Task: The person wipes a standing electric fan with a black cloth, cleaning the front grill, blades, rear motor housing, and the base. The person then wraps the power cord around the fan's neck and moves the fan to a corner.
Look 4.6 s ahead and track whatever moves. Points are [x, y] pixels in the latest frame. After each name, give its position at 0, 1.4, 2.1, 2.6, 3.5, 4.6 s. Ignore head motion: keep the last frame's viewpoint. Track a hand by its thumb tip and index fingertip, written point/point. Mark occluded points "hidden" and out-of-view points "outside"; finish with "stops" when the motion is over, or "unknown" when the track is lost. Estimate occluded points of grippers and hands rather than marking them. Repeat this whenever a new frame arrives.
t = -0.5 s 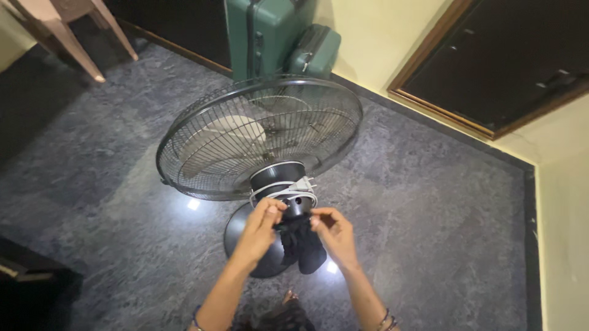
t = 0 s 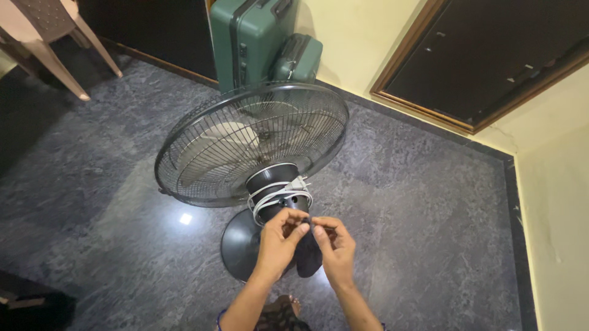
black standing fan: [265, 164] [265, 164] [256, 162] [257, 148] [274, 169] [274, 169]
left hand: [307, 227]/[307, 218] [279, 201]/[283, 184] [293, 200]/[277, 179] [289, 194]/[285, 181] [352, 256]/[353, 250] [303, 281]/[303, 275]
right hand: [317, 229]/[317, 220] [293, 198]/[297, 185] [302, 197]/[313, 184] [294, 198]/[302, 183] [378, 250]/[375, 244] [335, 265]/[332, 262]

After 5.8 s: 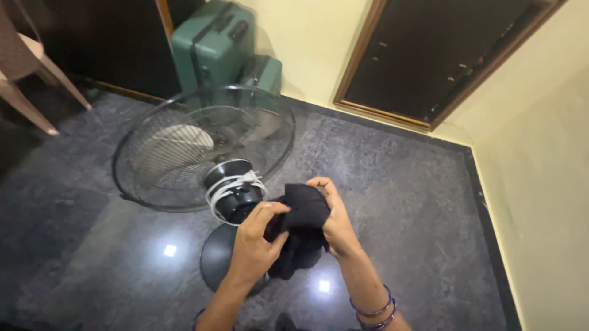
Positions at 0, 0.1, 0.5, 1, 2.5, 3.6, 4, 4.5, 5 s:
black standing fan: [221, 164] [221, 164] [221, 164] [221, 164] [202, 175] outside outside [316, 320] [321, 327]
black cloth: [298, 225] [284, 222] [303, 239] [301, 261] [252, 288] outside outside outside outside
left hand: [287, 232]/[287, 208] [268, 215]/[263, 202] [265, 219]/[269, 204] [255, 164]/[239, 105] [195, 182]/[227, 145] outside outside [340, 289]/[382, 277] [316, 303]/[351, 270]
right hand: [299, 213]/[306, 184] [292, 216]/[296, 176] [320, 216]/[332, 194] [313, 247]/[323, 230] [276, 266]/[292, 270] outside outside outside outside

